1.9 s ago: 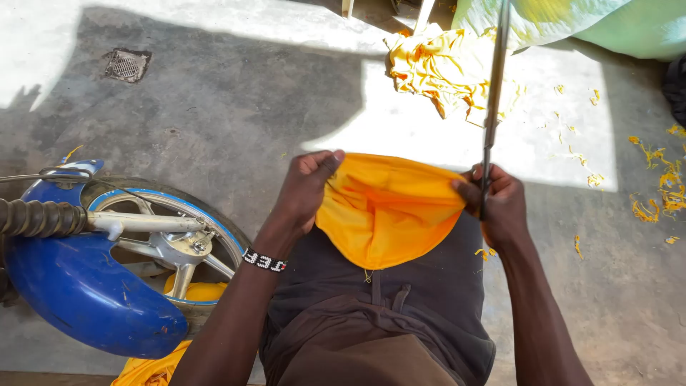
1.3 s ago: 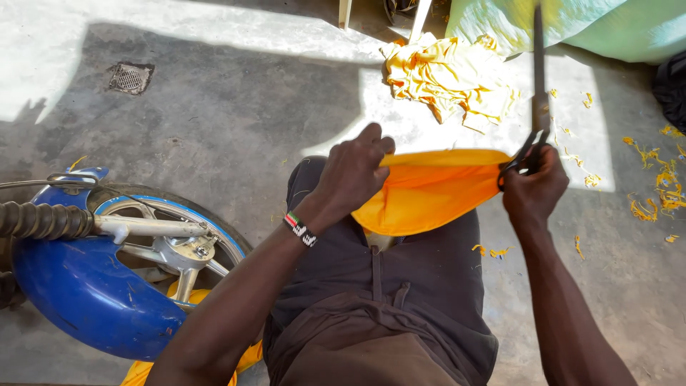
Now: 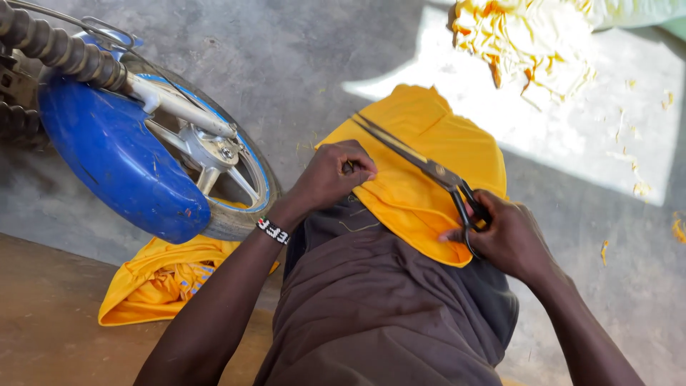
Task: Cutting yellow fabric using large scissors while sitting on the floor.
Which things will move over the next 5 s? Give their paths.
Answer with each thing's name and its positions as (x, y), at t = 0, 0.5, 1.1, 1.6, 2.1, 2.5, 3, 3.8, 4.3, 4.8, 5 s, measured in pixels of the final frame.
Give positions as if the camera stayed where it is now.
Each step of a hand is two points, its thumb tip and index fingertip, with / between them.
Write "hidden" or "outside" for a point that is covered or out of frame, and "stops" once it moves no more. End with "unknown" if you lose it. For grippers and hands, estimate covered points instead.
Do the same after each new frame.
large black-handled scissors: (439, 173) (469, 196) (439, 180) (434, 181) (429, 153) (415, 154) (423, 151) (468, 200) (483, 226) (482, 219) (488, 219)
left hand: (373, 173)/(379, 166) (365, 159)/(364, 165) (369, 158)/(371, 157) (367, 153)/(366, 154) (384, 207)/(390, 198) (387, 208)/(391, 204) (386, 187)/(384, 191) (381, 193)/(384, 194) (383, 192)/(383, 199) (369, 179)/(378, 182) (351, 185)/(372, 174)
right hand: (445, 234)/(468, 216) (486, 257)/(529, 238) (497, 229)/(498, 207) (492, 222)/(495, 210) (423, 215)/(445, 207) (421, 212)/(422, 200) (418, 202)/(434, 197) (475, 250)/(513, 247) (503, 280)/(555, 261) (541, 261)/(552, 258) (510, 268)/(556, 257)

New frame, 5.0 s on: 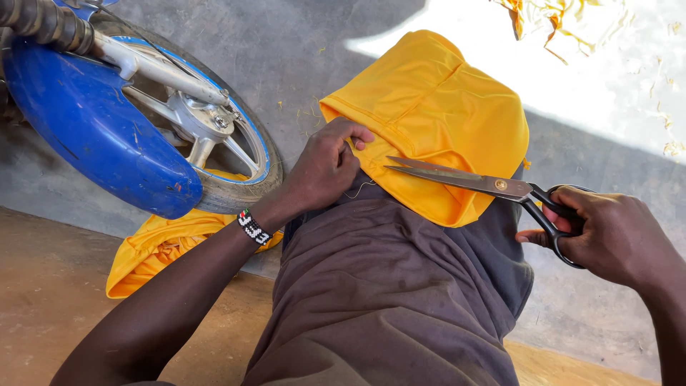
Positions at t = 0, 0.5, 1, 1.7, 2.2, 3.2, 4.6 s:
large black-handled scissors: (501, 187) (483, 178) (485, 164) (484, 147) (403, 94) (538, 87) outside
yellow fabric garment: (434, 127) (432, 125) (434, 125) (434, 125) (439, 124) (445, 115) (498, 120)
left hand: (346, 154)/(369, 141) (349, 151)/(354, 157) (292, 113)/(304, 109) (269, 115)/(283, 111) (359, 126)/(310, 113) (377, 76)/(374, 68) (395, 93)/(409, 66)
right hand: (524, 240)/(577, 228) (557, 231)/(562, 221) (504, 218)/(557, 217) (497, 205)/(532, 204) (414, 162)/(427, 142) (480, 150)/(514, 140) (631, 149)/(660, 143)

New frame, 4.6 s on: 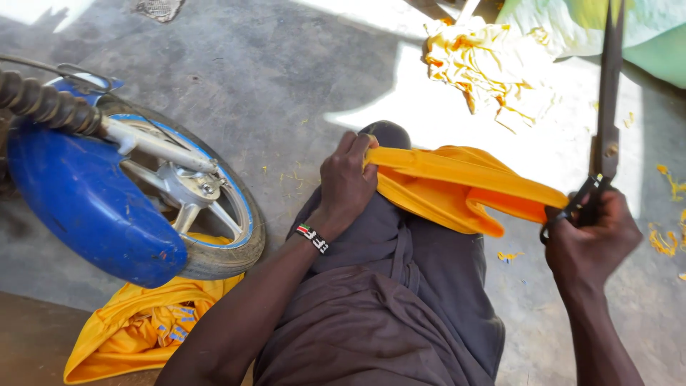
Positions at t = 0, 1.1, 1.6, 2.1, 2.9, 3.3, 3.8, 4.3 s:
large black-handled scissors: (606, 148) (597, 164) (432, 201) (453, 207) (467, 231) (448, 228) (467, 228) (455, 225)
yellow fabric garment: (450, 188) (453, 196) (406, 191) (407, 191) (421, 194) (421, 193) (421, 196) (414, 194)
left hand: (364, 166)/(374, 147) (372, 135)/(378, 133) (311, 196)/(315, 191) (370, 209)/(344, 180) (359, 190)/(358, 195) (363, 192)/(366, 193) (362, 190)/(363, 167) (348, 175)/(351, 179)
right hand: (557, 210)/(576, 206) (541, 214)/(564, 222) (445, 255)/(460, 240) (460, 261)/(495, 253) (492, 283)/(529, 274) (479, 272)/(503, 257) (489, 279)/(528, 277) (485, 275)/(513, 272)

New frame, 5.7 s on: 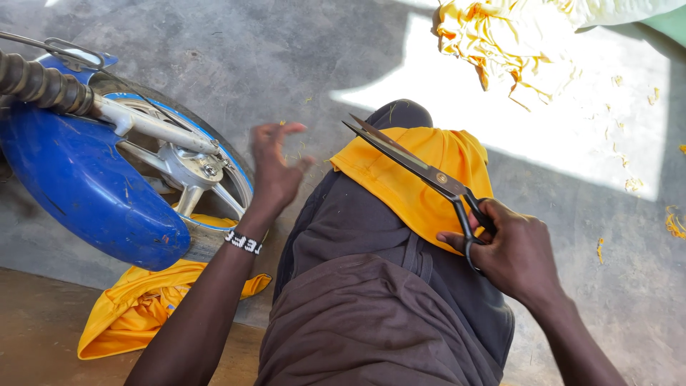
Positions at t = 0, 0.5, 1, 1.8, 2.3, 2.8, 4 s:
large black-handled scissors: (441, 179) (377, 133) (472, 109) (451, 145) (440, 164) (446, 164) (501, 256)
yellow fabric garment: (423, 180) (446, 178) (450, 176) (631, 144) (403, 154) (406, 147) (419, 143)
left hand: (314, 160)/(305, 130) (352, 146)/(349, 130) (448, 118)/(457, 99) (501, 37)/(517, 24) (315, 101)/(316, 94) (426, 198)/(404, 190) (447, 216)/(426, 174)
right hand: (441, 239)/(476, 233) (379, 182)/(401, 178) (440, 163)/(467, 165) unknown

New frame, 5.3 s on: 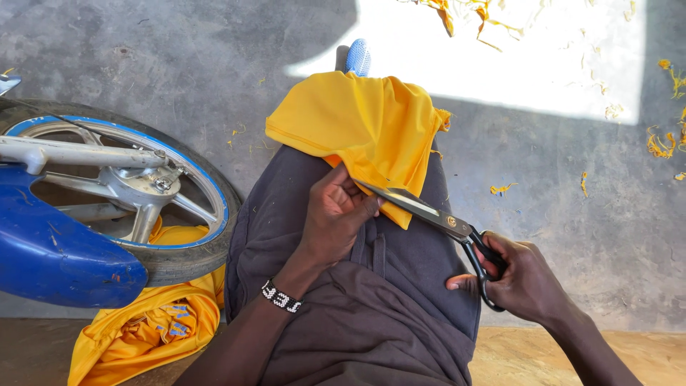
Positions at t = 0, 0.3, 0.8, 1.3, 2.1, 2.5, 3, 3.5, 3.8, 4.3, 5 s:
large black-handled scissors: (451, 223) (433, 214) (421, 205) (431, 214) (414, 206) (402, 197) (399, 194) (405, 195) (395, 191) (385, 180) (406, 190)
yellow fabric garment: (362, 131) (360, 134) (357, 136) (357, 135) (352, 141) (348, 143) (353, 141) (356, 142) (358, 142) (358, 140) (369, 142)
left hand: (388, 201)/(377, 170) (388, 207)/(364, 157) (387, 209)/(361, 160) (361, 185)/(352, 159) (348, 182)/(332, 143) (351, 188)/(325, 136) (349, 184)/(326, 145) (330, 164)/(325, 136) (346, 179)/(325, 139) (348, 183)/(314, 123) (358, 178)/(343, 153)
right hand: (446, 288)/(498, 270) (430, 284)/(478, 260) (419, 277)/(471, 255) (425, 282)/(475, 265) (409, 276)/(456, 255) (404, 267)/(447, 251) (396, 269)/(441, 243) (404, 264)/(445, 249) (395, 266)/(441, 242) (387, 254)/(433, 234) (398, 265)/(445, 241)

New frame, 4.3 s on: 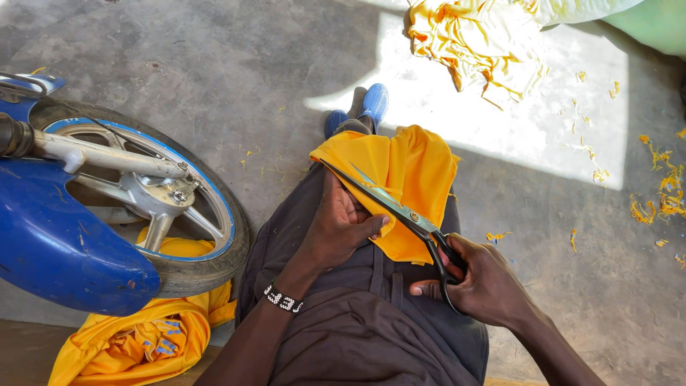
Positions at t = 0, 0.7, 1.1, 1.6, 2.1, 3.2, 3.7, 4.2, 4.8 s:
large black-handled scissors: (414, 219) (431, 230) (430, 227) (424, 218) (435, 234) (426, 222) (440, 158) (537, 108) outside
yellow fabric garment: (399, 180) (404, 183) (407, 183) (406, 184) (407, 182) (409, 181) (423, 181) (437, 192) (511, 147)
left hand: (387, 218)/(359, 161) (391, 214)/(378, 189) (396, 215)/(379, 171) (397, 215)/(380, 167) (391, 205)/(374, 160) (394, 208)/(375, 158) (438, 229)/(429, 177) (420, 177)/(407, 154) (471, 31)/(478, 18)
right hand: (410, 289)/(455, 273) (419, 300)/(465, 281) (427, 288)/(459, 281) (424, 279)/(463, 273) (425, 300)/(470, 288) (422, 287)/(466, 281) (412, 220)/(442, 219) (482, 171)/(502, 175) (591, 202)/(616, 219)

